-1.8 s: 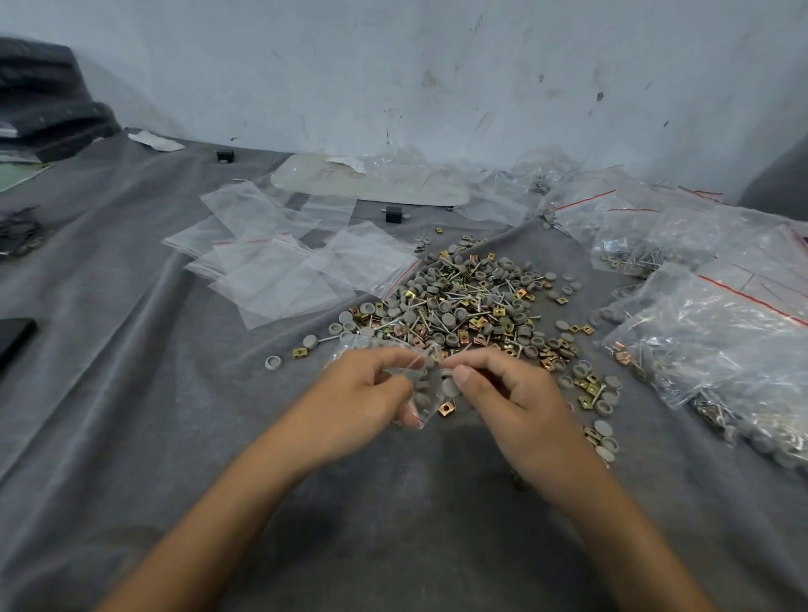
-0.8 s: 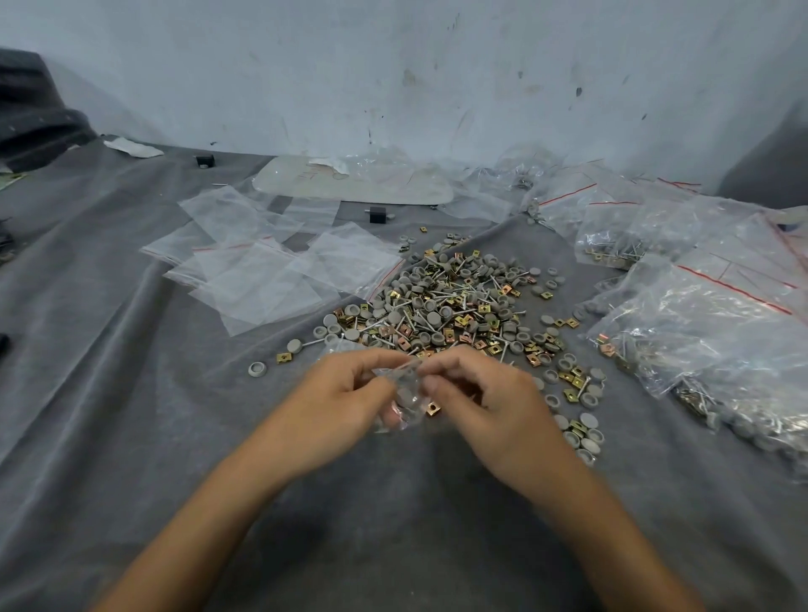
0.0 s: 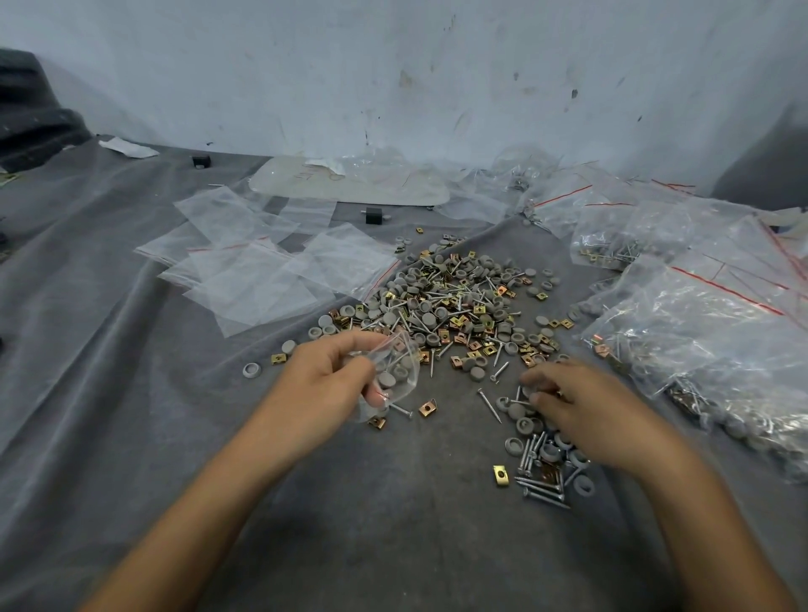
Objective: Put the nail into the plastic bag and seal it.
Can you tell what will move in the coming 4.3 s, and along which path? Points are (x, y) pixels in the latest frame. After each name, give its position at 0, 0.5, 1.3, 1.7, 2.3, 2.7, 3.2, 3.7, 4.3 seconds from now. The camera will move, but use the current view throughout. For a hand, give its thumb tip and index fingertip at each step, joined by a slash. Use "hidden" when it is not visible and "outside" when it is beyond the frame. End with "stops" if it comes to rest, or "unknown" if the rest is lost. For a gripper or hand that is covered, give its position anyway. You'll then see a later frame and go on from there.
clear zip bag with hardware: (385, 372) (385, 374) (389, 387) (392, 387) (386, 360) (411, 385) (415, 386) (409, 407) (419, 415)
left hand: (364, 364)/(398, 343) (365, 366)/(400, 342) (381, 378)/(412, 353) (385, 372)/(414, 350) (407, 371)/(393, 330) (383, 336)/(371, 317) (376, 355)/(378, 333) (409, 372)/(405, 365) (387, 366)/(384, 349)
right hand: (530, 393)/(515, 385) (530, 389)/(532, 389) (407, 385)/(404, 369) (426, 376)/(401, 368) (410, 366)/(407, 354) (430, 333)/(433, 333) (438, 347)/(448, 348) (417, 375)/(415, 366) (478, 364)/(484, 368)

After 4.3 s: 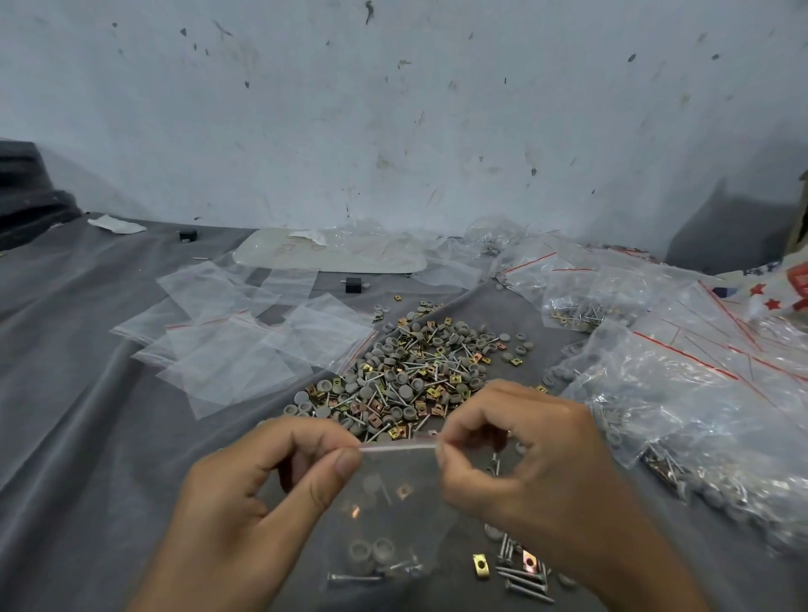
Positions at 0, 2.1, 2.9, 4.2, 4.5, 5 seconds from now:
clear zip bag with hardware: (385, 515) hidden (695, 521) stops
clear zip bag with red strip: hidden hidden (314, 438) (335, 426) (310, 449) (316, 442)
empty clear zip bag: hidden hidden (301, 379) (308, 353) stops

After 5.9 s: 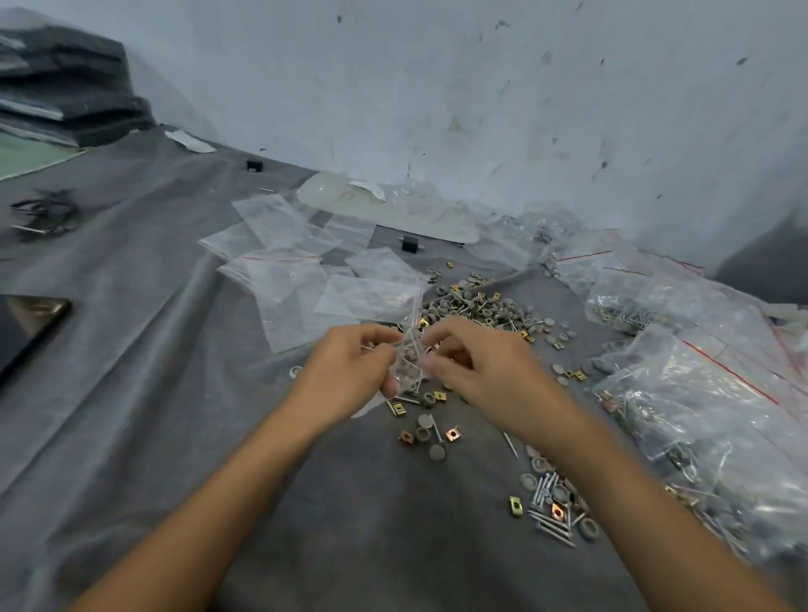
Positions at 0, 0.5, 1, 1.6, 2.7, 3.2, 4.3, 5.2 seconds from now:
clear zip bag with red strip: (398, 370) (398, 371) (397, 370) (385, 357) (393, 360) (391, 362) (396, 367) (399, 371)
left hand: (387, 350)/(405, 339) (384, 349)/(404, 331) (387, 350)/(404, 329) (374, 336)/(389, 317) (378, 340)/(395, 318) (379, 344)/(395, 320) (387, 348)/(403, 327) (388, 351)/(408, 339)
right hand: (422, 360)/(421, 349) (439, 433)/(462, 431) (416, 358)/(437, 380) (411, 383)/(425, 381) (456, 394)/(438, 392) (455, 403)/(460, 396) (491, 421)/(519, 432) (539, 487)/(541, 471)

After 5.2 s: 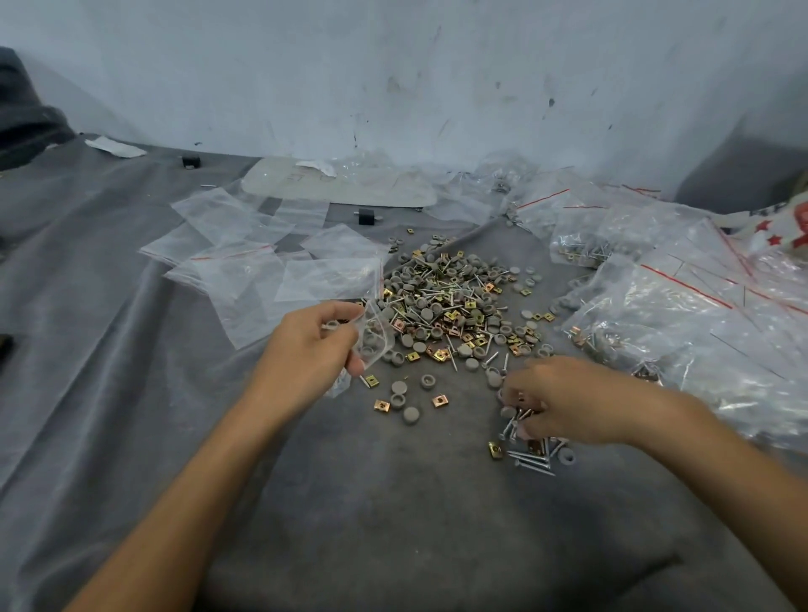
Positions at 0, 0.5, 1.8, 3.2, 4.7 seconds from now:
left hand: (348, 326)/(366, 310) (349, 325)/(366, 310) (344, 322)/(361, 302) (342, 318)/(360, 303) (330, 312)/(348, 298)
right hand: (516, 428)/(516, 412) (503, 419)/(521, 419) (417, 399)/(415, 380) (353, 304)/(352, 294) (356, 301)/(340, 297)

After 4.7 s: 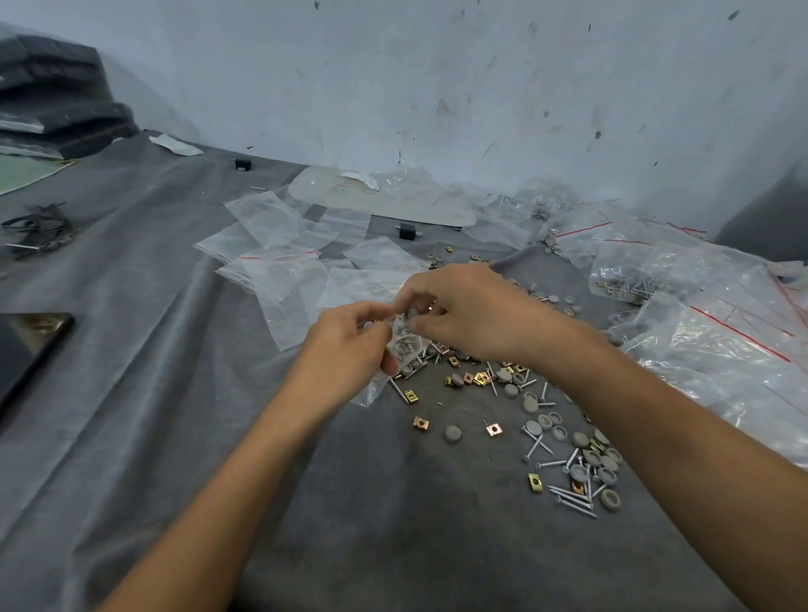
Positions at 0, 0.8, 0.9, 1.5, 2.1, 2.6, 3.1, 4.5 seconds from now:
right hand: (409, 317)/(392, 311) (421, 409)/(407, 400) (418, 408)/(409, 404) (407, 324)/(403, 321) (484, 380)/(477, 370) (489, 371)/(497, 363) (471, 336)/(469, 329) (465, 356)/(463, 356)

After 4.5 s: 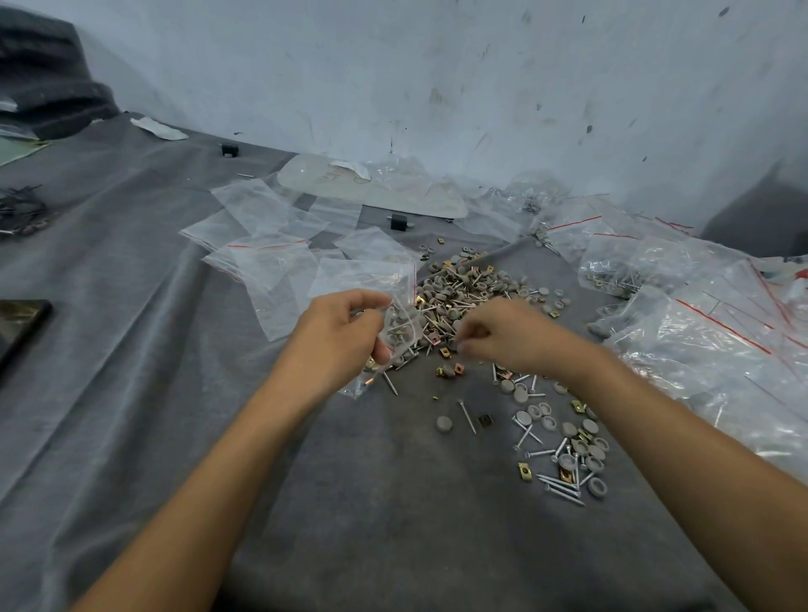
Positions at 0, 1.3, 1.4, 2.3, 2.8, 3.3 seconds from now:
clear zip bag with red strip: (390, 338) (397, 372) (398, 380) (490, 439) (497, 395) (590, 415)
left hand: (373, 313)/(392, 296) (379, 336)/(419, 327) (396, 328)/(430, 323) (476, 350)/(483, 369) (459, 302)/(463, 321) (549, 309)/(561, 326)
right hand: (456, 346)/(454, 346) (452, 353)/(398, 351) (439, 371)/(407, 367) (493, 363)/(495, 369) (570, 320)/(585, 337) (690, 347)/(682, 371)

